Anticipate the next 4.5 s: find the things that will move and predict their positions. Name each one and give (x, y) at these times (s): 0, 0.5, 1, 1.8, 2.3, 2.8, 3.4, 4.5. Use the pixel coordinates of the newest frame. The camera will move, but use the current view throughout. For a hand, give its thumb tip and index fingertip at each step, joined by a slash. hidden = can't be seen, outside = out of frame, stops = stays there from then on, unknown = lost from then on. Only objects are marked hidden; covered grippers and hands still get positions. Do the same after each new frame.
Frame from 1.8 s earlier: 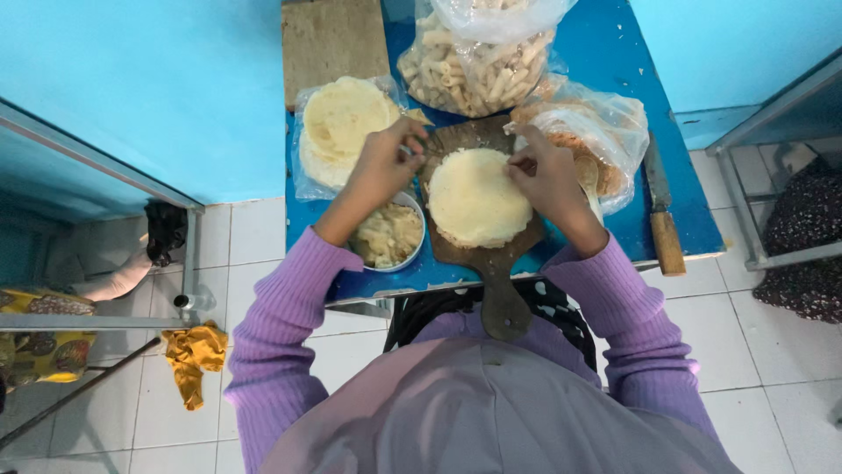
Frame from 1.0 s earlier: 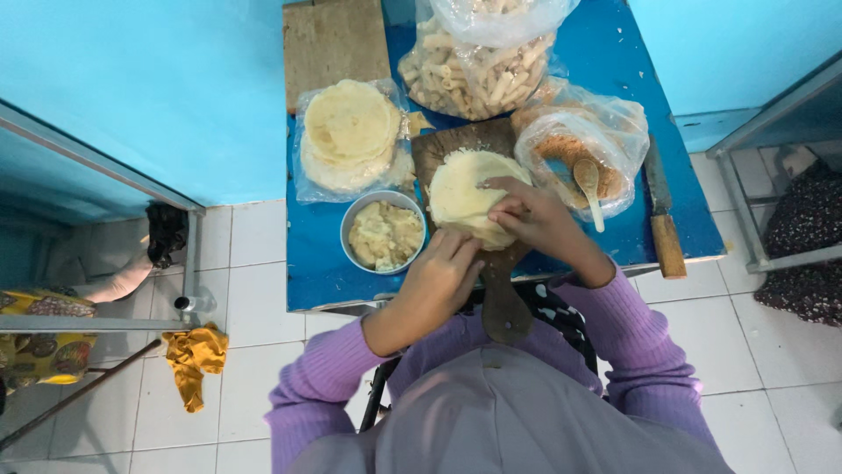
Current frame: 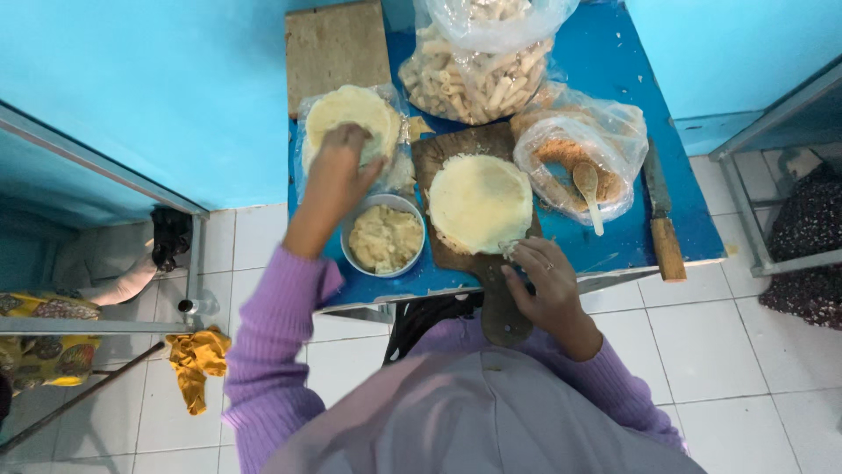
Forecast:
thin round pastry wrapper: (353, 124) (321, 94) (471, 251) (486, 266) (484, 257) (362, 306) (340, 306) (350, 301)
thin round pastry wrapper: hidden hidden hidden hidden (519, 238) (590, 269) (479, 202) (467, 207)
left hand: (381, 161)/(369, 137) (291, 92)/(292, 95) (460, 240)/(452, 235) (449, 261)/(454, 258) (416, 268)/(424, 249) (315, 300)/(322, 263) (286, 306)/(300, 280) (302, 296)/(314, 278)
right hand: (505, 266)/(512, 249) (507, 264)/(509, 249) (465, 299)/(500, 247) (528, 256)/(557, 218) (569, 248)/(589, 215) (624, 254)/(650, 218) (515, 186)/(518, 156) (457, 173)/(444, 143)

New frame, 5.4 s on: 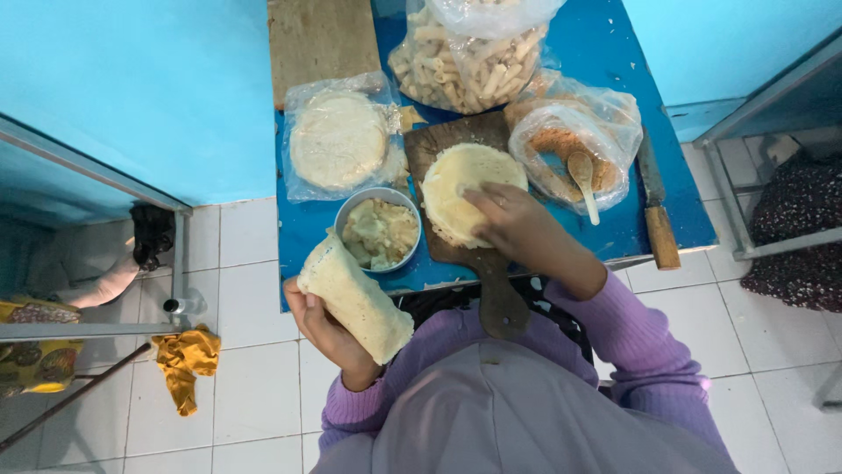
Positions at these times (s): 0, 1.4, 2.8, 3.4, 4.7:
thin round pastry wrapper: (355, 299) (448, 251) (392, 254) (322, 296) (448, 275)
thin round pastry wrapper: hidden hidden (524, 237) (486, 210) (481, 202)
left hand: (307, 292)/(318, 278) (457, 274)/(457, 270) (314, 275)/(321, 261) (257, 302)/(271, 284) (416, 248)/(421, 240)
right hand: (477, 233)/(466, 192) (466, 288)/(492, 251) (590, 212)/(619, 185) (542, 159)/(551, 144) (512, 267)/(499, 183)

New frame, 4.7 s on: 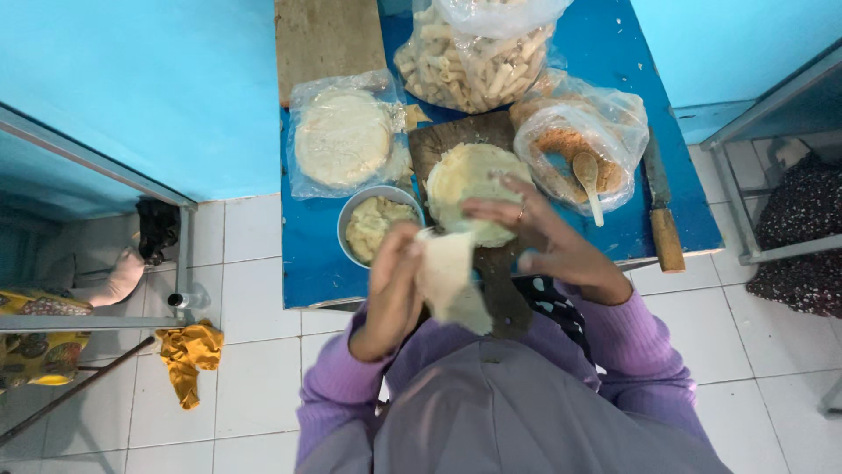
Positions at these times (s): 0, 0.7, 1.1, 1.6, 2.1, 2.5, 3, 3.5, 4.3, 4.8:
knife with wooden handle: (659, 201) (659, 201) (659, 201) (659, 201) (698, 172) (506, 189) (495, 195) (492, 195) (507, 185) (503, 194)
thin round pastry wrapper: (450, 274) (483, 160) (477, 196) (477, 192) (477, 192) hidden hidden hidden hidden hidden
left hand: (418, 246)/(424, 239) (454, 185)/(469, 168) (446, 241)/(470, 213) (509, 286)/(510, 230) (497, 250)/(504, 211) (483, 234)/(461, 191) (484, 234)/(452, 190) (486, 235)/(455, 191) (485, 223)/(457, 180) (504, 249)/(473, 203)
right hand: (515, 268)/(503, 183) (526, 182)/(509, 168) (530, 222)/(510, 202) (626, 234)/(676, 182) (676, 224)/(709, 182) (541, 229)/(518, 191) (535, 232)/(505, 196) (528, 227)/(505, 190) (530, 230)/(522, 189) (538, 225)/(515, 192)

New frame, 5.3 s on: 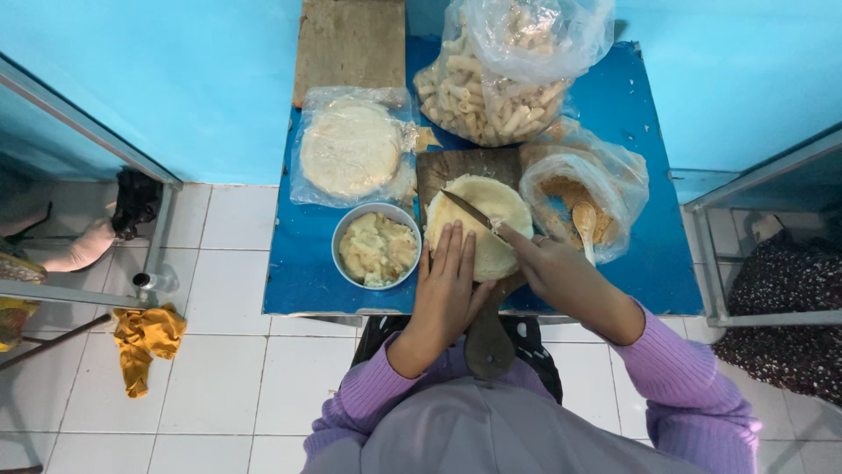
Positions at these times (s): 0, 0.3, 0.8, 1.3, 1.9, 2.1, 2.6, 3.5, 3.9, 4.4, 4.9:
knife with wooden handle: (492, 225) (492, 226) (490, 226) (478, 216) (486, 224) (477, 218) (485, 223) (492, 229) (529, 230) (524, 242) (482, 241)
dark wooden paddle cutting board: (500, 284) (500, 284) (500, 284) (500, 284) (500, 284) (500, 284) (500, 284) (500, 284) (500, 284) (466, 296) (473, 300)
left hand: (491, 281)/(469, 231) (488, 266)/(462, 221) (488, 267)/(462, 222) (489, 267)/(462, 222) (487, 268)/(464, 227) (485, 268)/(461, 228) (483, 267)/(457, 223) (481, 263)/(454, 222) (479, 280)/(442, 226) (479, 376)/(464, 363) (469, 260)/(434, 214)
right hand: (518, 257)/(498, 222) (520, 262)/(500, 224) (517, 260)/(497, 224) (499, 259)/(483, 209) (508, 265)/(490, 220) (511, 266)/(489, 222) (510, 271)/(489, 225) (539, 267)/(505, 231) (553, 267)/(567, 223) (543, 294)/(547, 244) (506, 280)/(494, 241)

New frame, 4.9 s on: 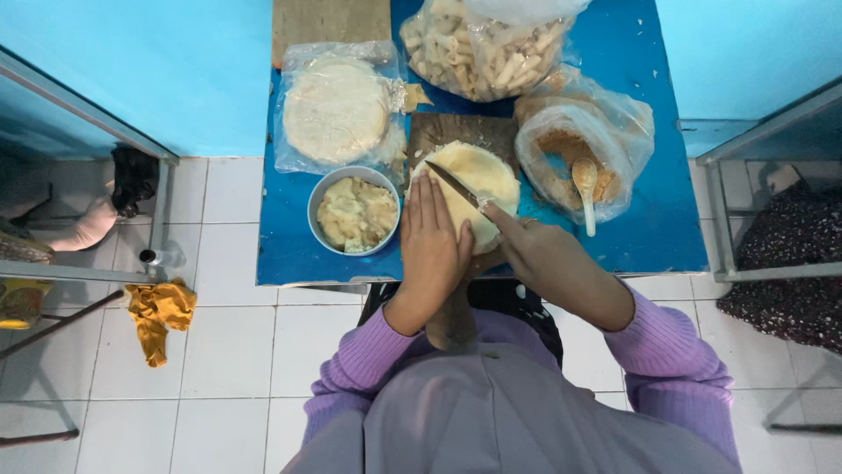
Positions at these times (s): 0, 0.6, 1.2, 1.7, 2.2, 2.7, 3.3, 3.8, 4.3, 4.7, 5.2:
knife with wooden handle: (479, 204) (473, 196) (448, 185) (455, 186) (455, 184) (465, 194) (463, 190) (465, 193) (467, 192) (470, 193) (475, 199)
left hand: (467, 224)/(430, 177) (469, 224)/(431, 175) (466, 222)/(430, 175) (464, 222)/(428, 173) (429, 203)/(437, 149) (431, 223)/(470, 165) (438, 225)/(473, 166) (440, 225)/(475, 164) (436, 219)/(469, 159) (430, 217)/(462, 158) (426, 215)/(455, 154)
right hand: (505, 243)/(491, 204) (501, 235)/(486, 198) (471, 229)/(460, 189) (477, 233)/(464, 192) (478, 225)/(466, 190) (498, 241)/(477, 197) (498, 241)/(477, 189) (497, 247)/(473, 193) (503, 240)/(475, 196) (509, 245)/(480, 200) (518, 250)/(488, 208)

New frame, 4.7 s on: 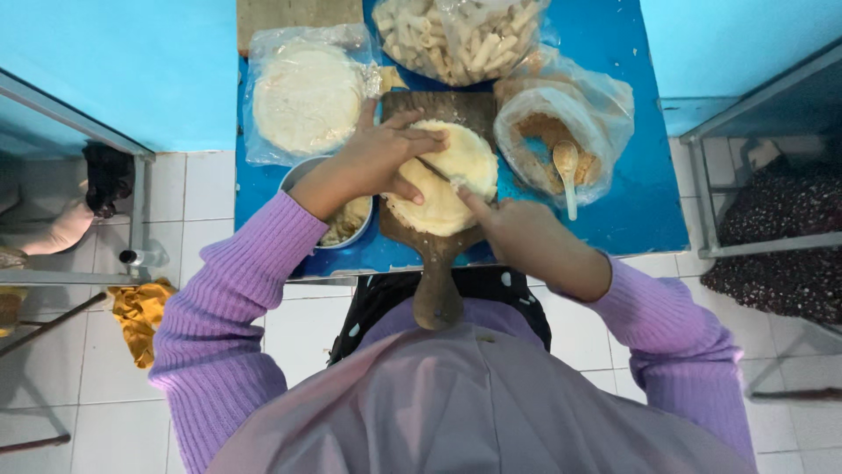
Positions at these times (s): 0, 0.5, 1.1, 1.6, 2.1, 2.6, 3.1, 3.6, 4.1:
knife with wooden handle: (453, 180) (458, 186) (459, 187) (489, 205) (491, 211) (477, 206) (487, 217) (495, 226) (478, 210)
left hand: (414, 206)/(443, 145) (409, 205)/(437, 140) (409, 207)/(437, 145) (419, 196)/(437, 147) (442, 230)/(478, 142) (440, 232)/(473, 141) stops
right hand: (494, 231)/(463, 187) (502, 236)/(471, 195) (500, 231)/(472, 191) (524, 243)/(499, 204) (527, 252)/(500, 212) (511, 250)/(490, 210) (528, 263)/(498, 219) (529, 271)/(505, 227) (520, 260)/(488, 214)

